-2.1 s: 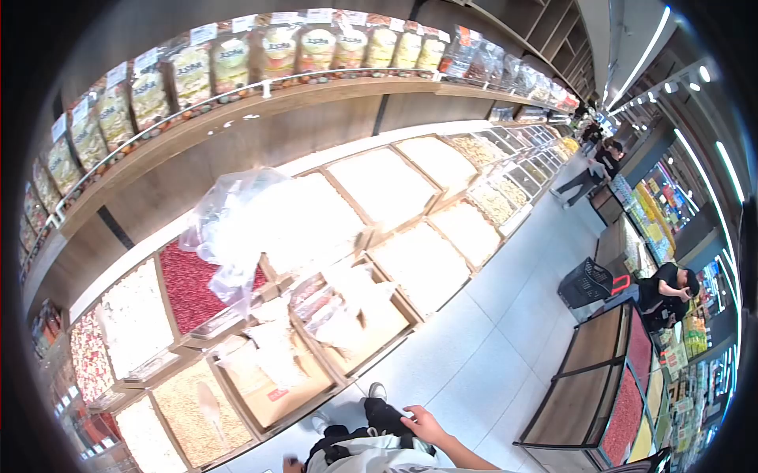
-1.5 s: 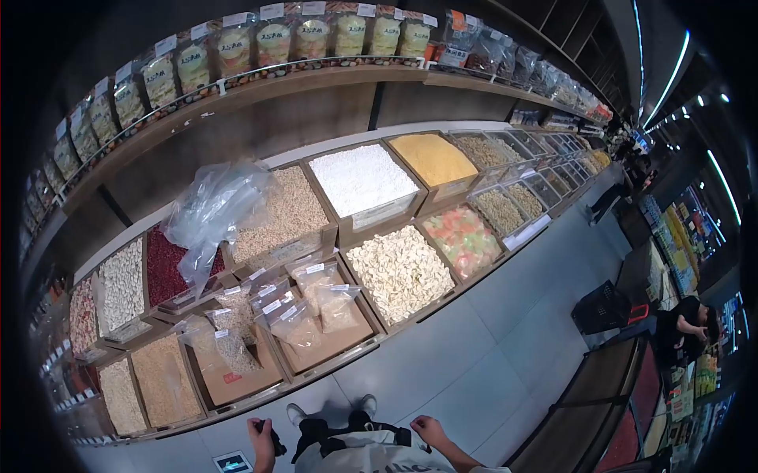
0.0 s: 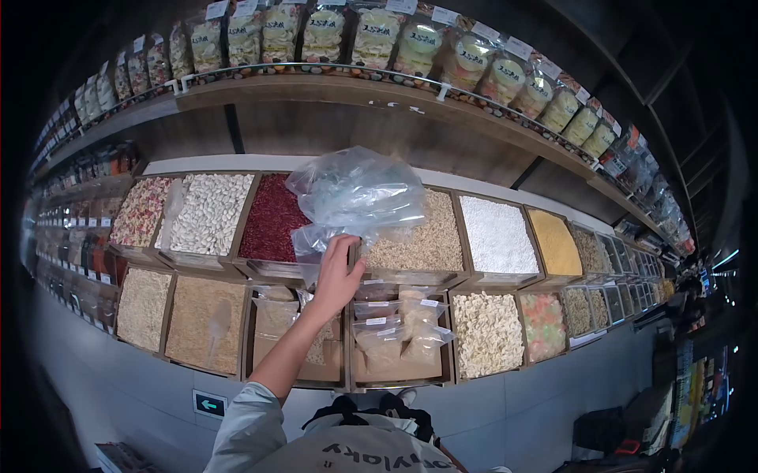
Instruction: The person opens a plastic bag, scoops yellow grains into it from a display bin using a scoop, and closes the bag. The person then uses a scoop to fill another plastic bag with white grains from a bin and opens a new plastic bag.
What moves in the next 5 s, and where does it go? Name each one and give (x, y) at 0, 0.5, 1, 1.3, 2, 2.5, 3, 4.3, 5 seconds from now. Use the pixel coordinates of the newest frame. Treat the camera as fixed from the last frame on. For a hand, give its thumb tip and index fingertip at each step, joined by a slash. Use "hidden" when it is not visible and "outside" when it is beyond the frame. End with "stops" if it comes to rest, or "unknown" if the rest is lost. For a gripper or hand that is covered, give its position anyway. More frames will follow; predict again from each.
clear plastic bag: hidden (378, 196) (509, 264) (518, 291) (511, 348) (522, 346) (516, 327) (504, 307) (490, 319)
left hand: (363, 262)/(357, 241) (331, 177)/(319, 181) (500, 318)/(527, 309) (479, 349)/(492, 338) (516, 321)/(513, 320) (492, 300)/(492, 311) (544, 357)/(543, 351) (500, 315)/(507, 315) (471, 305)/(470, 306)
right hand: (417, 432)/(422, 425) (450, 444)/(453, 433) (531, 314)/(521, 292) (528, 298)/(522, 296) (516, 338)/(516, 342) (550, 337)/(556, 349) (543, 338)/(545, 344) (514, 334)/(514, 326) (514, 360)/(527, 343)

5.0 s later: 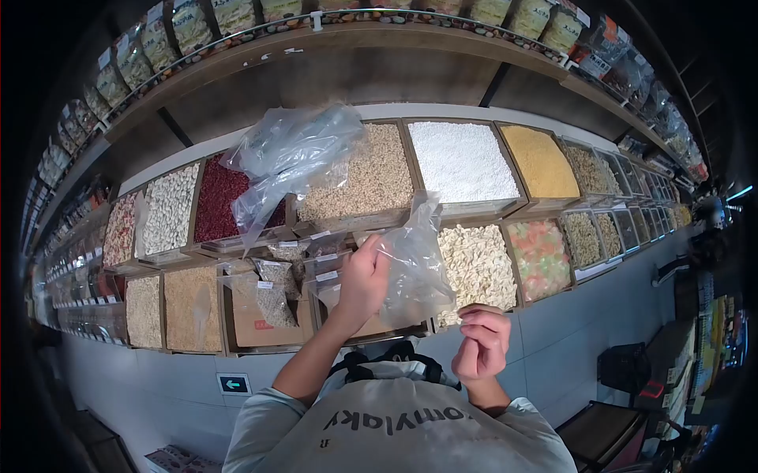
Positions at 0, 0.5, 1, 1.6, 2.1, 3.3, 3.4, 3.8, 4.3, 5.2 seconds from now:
clear plastic bag: (415, 266) (440, 238) (448, 254) (431, 273) (423, 286) (406, 284) (415, 274) (515, 245) (507, 248) (237, 321)
left hand: (384, 251)/(386, 252) (411, 308)/(414, 302) (453, 342)/(455, 329) (447, 295)/(443, 292) (357, 243)/(363, 252) (310, 252)/(317, 250) (320, 242)/(326, 236) (426, 256)/(415, 235) (478, 266)/(441, 231) (200, 373)/(194, 358)
right hand: (442, 322)/(453, 300) (429, 227)/(450, 207) (424, 205)/(444, 186) (425, 233)/(432, 201) (429, 286)/(428, 254) (522, 285)/(512, 274) (528, 273)/(523, 252) (504, 276)/(505, 246) (509, 297)/(498, 286) (297, 390)/(286, 379)

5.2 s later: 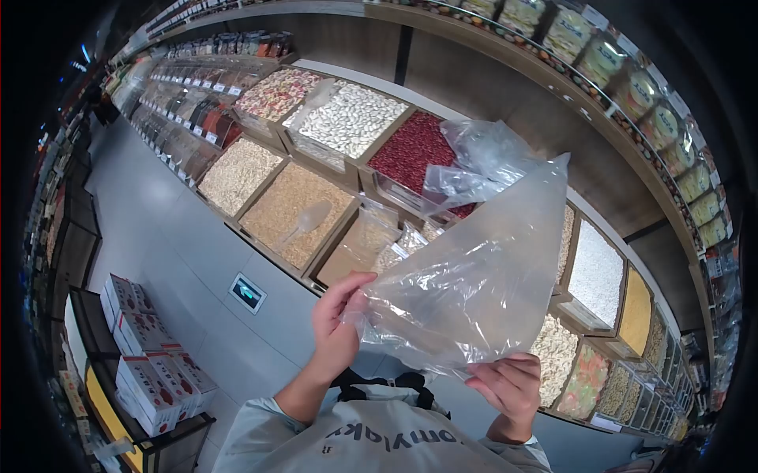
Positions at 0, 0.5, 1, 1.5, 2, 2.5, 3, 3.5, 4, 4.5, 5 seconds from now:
clear plastic bag: (474, 284) (197, 231) (168, 262) (172, 253) (196, 241) (375, 312) (613, 378) (616, 344) (632, 370) (649, 374) (646, 364)
translucent plastic scoop: (306, 221) (306, 221) (312, 224) (318, 215) (331, 210) (484, 300) (585, 345) (629, 331) (644, 310) (644, 336) (639, 337)
left hand: (360, 295)/(368, 277) (153, 275)/(155, 262) (160, 270)/(155, 278) (175, 265)/(167, 275) (197, 259)/(193, 271) (397, 334)/(389, 347) (608, 385)/(599, 389) (605, 374)/(613, 346) (623, 375)/(635, 355) (635, 382)/(655, 363) (637, 370)/(641, 365)
right hand: (464, 376)/(474, 362) (286, 210)/(285, 211) (267, 251)/(276, 240) (285, 230)/(293, 221) (313, 223)/(323, 214) (494, 371)/(490, 352) (571, 391)/(577, 388) (610, 376)/(622, 368) (634, 362)/(642, 351) (658, 364)/(656, 359) (657, 350)/(653, 350)

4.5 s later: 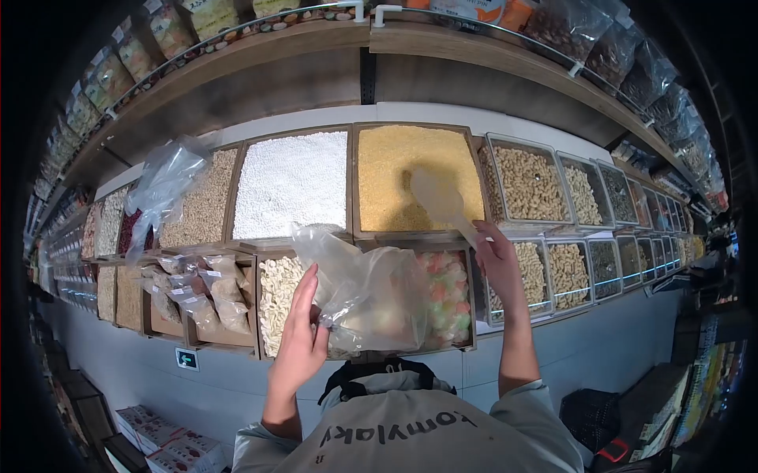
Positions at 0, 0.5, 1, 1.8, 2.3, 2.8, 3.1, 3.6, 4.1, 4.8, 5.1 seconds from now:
clear plastic bag: (365, 293) (356, 274) (347, 272) (343, 264) (348, 260) (351, 243) (353, 245) (344, 242) (340, 227) (347, 228) (349, 232)
translucent plastic scoop: (442, 201) (440, 202) (433, 203) (427, 187) (433, 186) (428, 201) (397, 229) (367, 232) (360, 243) (426, 204) (467, 183)
left hand: (318, 322)/(318, 280) (309, 301)/(296, 294) (301, 275)/(291, 270) (291, 239)/(297, 245) (299, 230)/(306, 233) (315, 200)/(321, 202) (324, 198)/(332, 201) (319, 203)/(327, 204) (302, 205)/(308, 198) (310, 232)/(326, 220) (320, 243)/(324, 217)
right hand: (476, 238)/(471, 229) (462, 211)/(458, 216) (462, 228)/(454, 231) (458, 224)/(447, 218) (469, 221)/(457, 216) (498, 231)/(482, 224) (468, 236)/(452, 231) (421, 240)/(413, 231) (407, 264)/(399, 238) (488, 240)/(476, 231) (500, 205)/(500, 202)

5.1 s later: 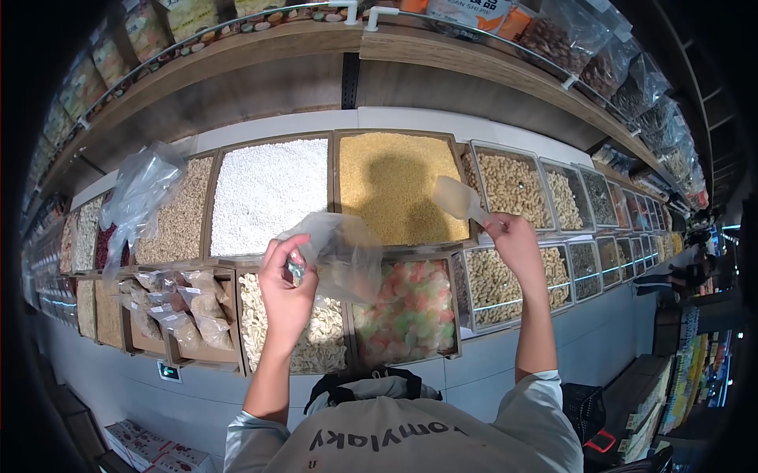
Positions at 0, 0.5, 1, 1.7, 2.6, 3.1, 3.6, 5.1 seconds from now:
clear plastic bag: (338, 257) (340, 259) (340, 259) (342, 258) (338, 250) (339, 255) (326, 270) (329, 271)
translucent plastic scoop: (457, 200) (429, 199) (419, 201) (410, 191) (408, 217) (361, 267) (336, 267) (417, 196)
left hand: (308, 269)/(310, 242) (309, 281)/(310, 231) (311, 275)/(310, 229) (313, 275)/(312, 229) (314, 261)/(307, 210) (315, 266)/(311, 215) (304, 279)/(297, 228) (296, 280)/(298, 252)
right hand: (490, 222)/(489, 218) (449, 209)/(443, 213) (453, 222)/(445, 223) (450, 226)/(443, 227) (467, 253)/(454, 248) (423, 273)/(410, 267) (381, 301)/(369, 273) (454, 221)/(446, 225)

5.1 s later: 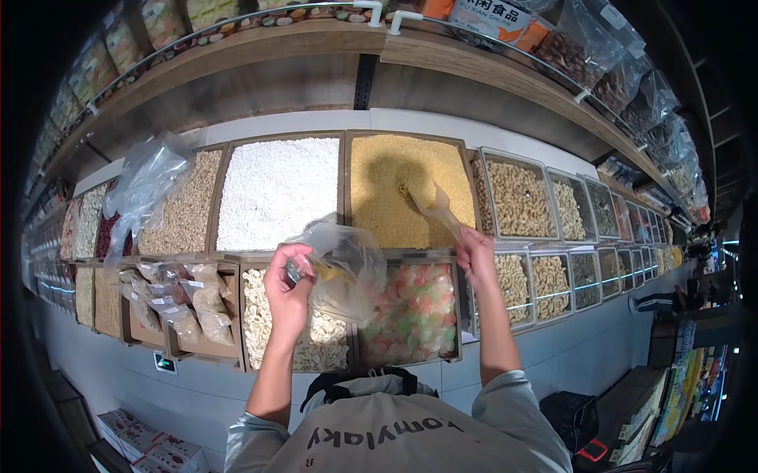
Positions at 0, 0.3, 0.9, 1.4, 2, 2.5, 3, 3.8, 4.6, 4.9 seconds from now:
clear plastic bag: (341, 272) (345, 267) (345, 264) (343, 264) (344, 265) (335, 257) (341, 261) (338, 260) (344, 264) (343, 265)
translucent plastic scoop: (429, 201) (428, 196) (423, 193) (416, 216) (354, 268) (393, 236) (457, 199) (452, 184) (465, 245) (455, 254)
left hand: (307, 279)/(311, 251) (309, 277)/(315, 246) (311, 275)/(317, 244) (308, 276)/(312, 241) (311, 276)/(316, 241) (304, 269)/(306, 228) (303, 279)/(305, 237) (298, 278)/(298, 236) (301, 284)/(303, 241) (303, 286)/(304, 244)
right hand: (464, 227)/(456, 230) (465, 232)/(459, 235) (458, 233)/(450, 232) (467, 258)/(455, 249) (401, 294)/(395, 272) (454, 284)/(453, 254) (477, 223)/(483, 214) (478, 221)/(480, 203) (509, 280)/(508, 261) (500, 281)/(497, 263)

